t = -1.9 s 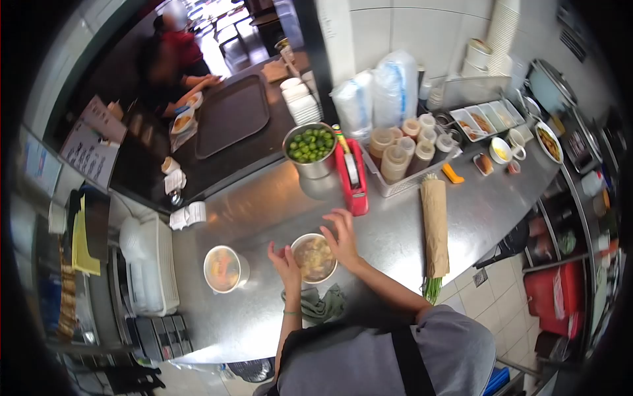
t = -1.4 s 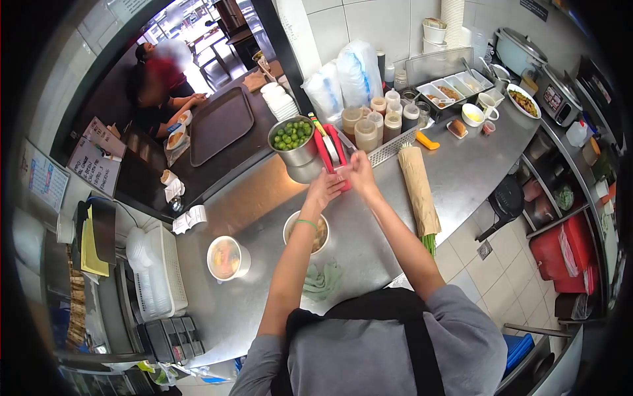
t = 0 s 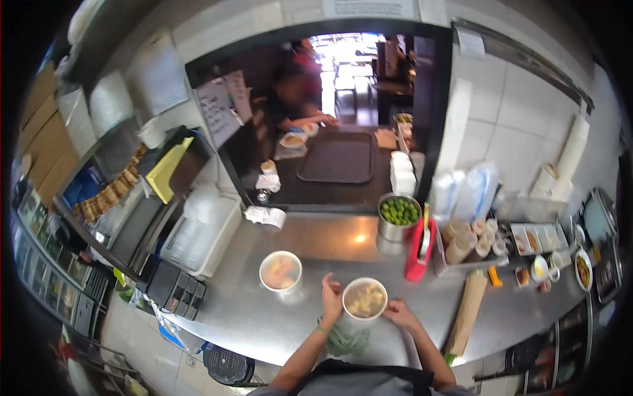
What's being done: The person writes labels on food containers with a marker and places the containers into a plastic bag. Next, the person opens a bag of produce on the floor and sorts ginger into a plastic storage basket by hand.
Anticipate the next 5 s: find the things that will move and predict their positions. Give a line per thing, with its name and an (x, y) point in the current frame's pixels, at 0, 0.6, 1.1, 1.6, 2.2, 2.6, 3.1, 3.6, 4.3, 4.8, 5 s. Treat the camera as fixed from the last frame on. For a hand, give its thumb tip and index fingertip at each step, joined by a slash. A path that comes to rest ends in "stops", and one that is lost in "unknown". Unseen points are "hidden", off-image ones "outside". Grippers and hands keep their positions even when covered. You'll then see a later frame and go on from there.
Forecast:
small lidded paper bowl of brownish soup: (364, 299) (361, 289) (360, 288) (358, 282) stops
left hand: (343, 288)/(333, 275) (328, 275)/(351, 272) (323, 280)/(341, 276) (358, 266)/(356, 256) (425, 264)/(423, 267) (414, 261)/(415, 260) (356, 237)/(358, 230) (356, 294)/(364, 301) (335, 256)/(333, 260) (348, 268)/(348, 268) (347, 265)/(349, 260)
right hand: (382, 311)/(384, 311) (386, 274)/(375, 273) (373, 272)/(365, 273) (430, 266)/(434, 267) (405, 338)/(406, 337) (401, 343)/(399, 342) (373, 306)/(372, 309) (400, 258)/(393, 262) (382, 308)/(381, 313) (366, 302)/(365, 306) (368, 301)/(370, 304)

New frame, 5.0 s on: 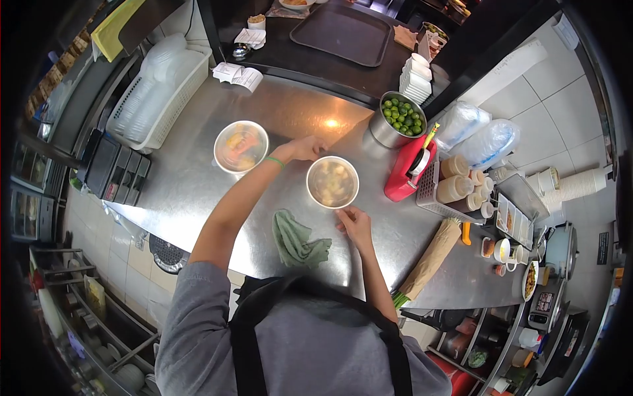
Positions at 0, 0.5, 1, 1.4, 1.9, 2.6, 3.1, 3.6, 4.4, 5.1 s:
large lidded paper bowl of pink and orange food: (241, 147) (241, 147) (241, 147) (241, 147) (241, 147) (241, 147) (241, 147) (244, 150) (247, 165) (247, 165)
left hand: (324, 158)/(327, 151) (311, 158)/(334, 158) (326, 164)/(320, 147) (409, 179)/(408, 191) (412, 187)/(403, 183) (416, 190)/(409, 188) (219, 108)/(211, 104) (217, 141)/(203, 136) (133, 187)/(168, 154) (177, 239)/(186, 226)
right hand: (340, 211)/(340, 213) (374, 197)/(362, 180) (411, 194)/(422, 194) (412, 200)/(412, 200) (361, 274)/(361, 273) (365, 280)/(366, 273) (270, 183)/(270, 186) (270, 160)/(275, 159) (155, 254)/(137, 229) (277, 194)/(218, 183)

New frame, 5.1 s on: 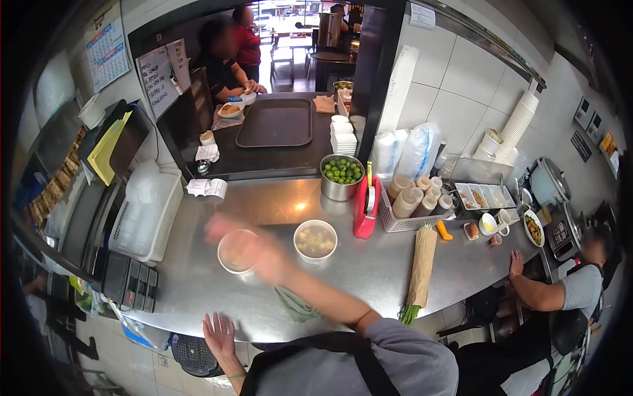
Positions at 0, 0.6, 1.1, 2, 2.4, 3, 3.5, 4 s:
yellow marker: (370, 173) (331, 204) (345, 268) (347, 226) (334, 222) stops
black marker cap: hidden hidden hidden (290, 258) (287, 250) (291, 233) stops
left hand: (200, 323)/(204, 312) (269, 288)/(256, 270) (334, 293)/(329, 309) (308, 255)/(295, 256) (308, 250)/(288, 251) (316, 236)/(292, 236) stops
right hand: (254, 232)/(222, 238) (331, 201)/(329, 199) (345, 244)/(347, 270) (322, 220)/(325, 221) (316, 226)/(325, 228) (313, 232)/(320, 234) (316, 230)/(322, 232) (317, 228)/(323, 230)

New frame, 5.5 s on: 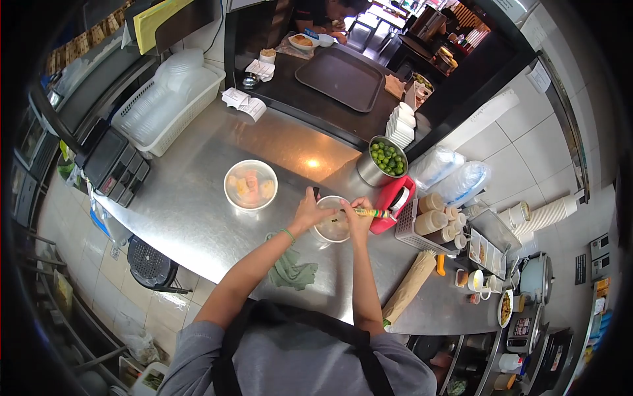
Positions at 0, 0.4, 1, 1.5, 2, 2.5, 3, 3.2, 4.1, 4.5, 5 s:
large lidded paper bowl of pink and orange food: (251, 185) (251, 185) (251, 185) (251, 185) (251, 185) (251, 185) (256, 199) (258, 209) stops
yellow marker: (369, 212) (362, 207) (359, 206) (363, 206) (361, 205) (393, 197) (286, 173) (268, 186) stops
black marker cap: (316, 193) (315, 193) (316, 193) (316, 193) (316, 193) (303, 167) (232, 174) (233, 187) stops
left hand: (336, 212)/(314, 196) (335, 211)/(315, 196) (335, 211)/(314, 197) (335, 211)/(314, 197) (335, 211)/(314, 197) (314, 182)/(303, 166) (245, 175)/(237, 176) (245, 187)/(237, 189) stops
right hand: (344, 199)/(352, 207) (346, 203)/(352, 210) (346, 203)/(351, 209) (348, 203)/(353, 209) (349, 203)/(354, 209) (381, 184)/(384, 192) (263, 179)/(273, 182) (250, 194)/(259, 195) (254, 196)/(262, 200) (260, 191)/(267, 195) (258, 192)/(265, 194)

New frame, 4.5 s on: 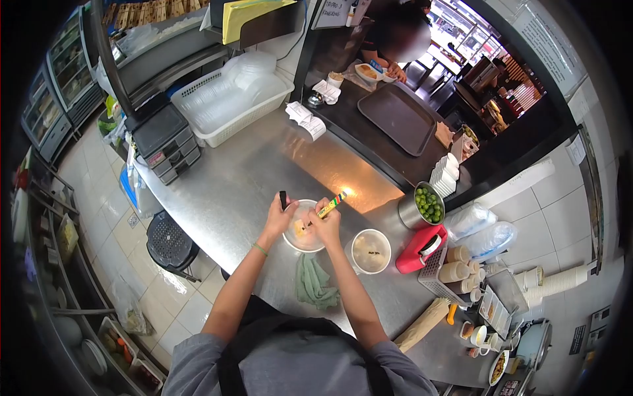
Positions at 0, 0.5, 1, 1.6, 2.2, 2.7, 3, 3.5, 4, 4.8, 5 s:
yellow marker: (329, 207) (326, 208) (334, 205) (332, 205) (331, 205) (337, 203) (336, 203) (336, 203) (357, 200) (328, 260) (345, 250)
black marker cap: (283, 199) (283, 199) (283, 200) (283, 199) (283, 199) (284, 200) (283, 199) (283, 199) (302, 203) (327, 287) (357, 276)
left hand: (297, 202)/(288, 201) (297, 202)/(288, 202) (296, 203)/(287, 202) (296, 202)/(287, 202) (296, 202)/(287, 202) (297, 203)/(288, 202) (297, 203)/(288, 203) (297, 202)/(288, 202) (307, 209)/(303, 197) (336, 291)/(331, 283) (355, 277)/(358, 266)
right hand: (312, 210)/(319, 215) (311, 210)/(318, 214) (315, 207)/(321, 212) (315, 208)/(321, 212) (316, 209)/(322, 213) (317, 208)/(325, 212) (319, 207)/(326, 211) (320, 207)/(327, 211) (333, 197)/(346, 208) (382, 266)/(394, 255) (404, 251)/(411, 242)

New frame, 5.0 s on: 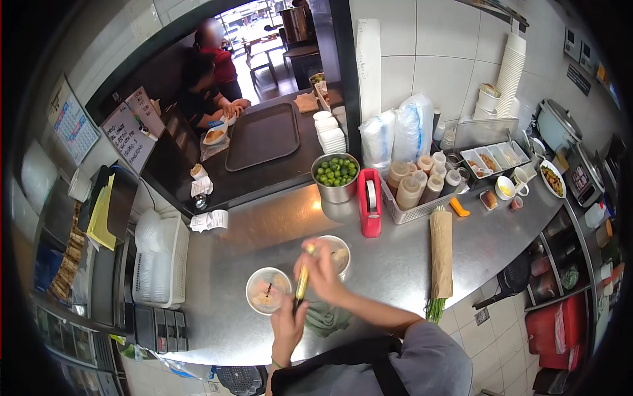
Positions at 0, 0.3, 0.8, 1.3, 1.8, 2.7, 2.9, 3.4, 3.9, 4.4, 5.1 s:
small lidded paper bowl of brownish soup: (334, 254) (334, 254) (327, 259) (317, 234) stops
large lidded paper bowl of pink and orange food: (269, 290) (269, 290) (269, 290) (273, 252) stops
yellow marker: (303, 280) (332, 234) (372, 168) stops
left hand: (304, 304)/(297, 295) (261, 304)/(255, 300) (263, 309)/(246, 301) (284, 285)/(259, 272) (312, 319)/(304, 319) (354, 325)/(346, 318) (358, 320)/(349, 315) (355, 312)/(347, 310) (354, 308)/(346, 307) stops
right hand: (305, 258)/(304, 245) (370, 154)/(373, 146) (328, 290)/(327, 260) (323, 258)/(327, 224) (324, 312)/(327, 306) (343, 292)/(328, 275) stops

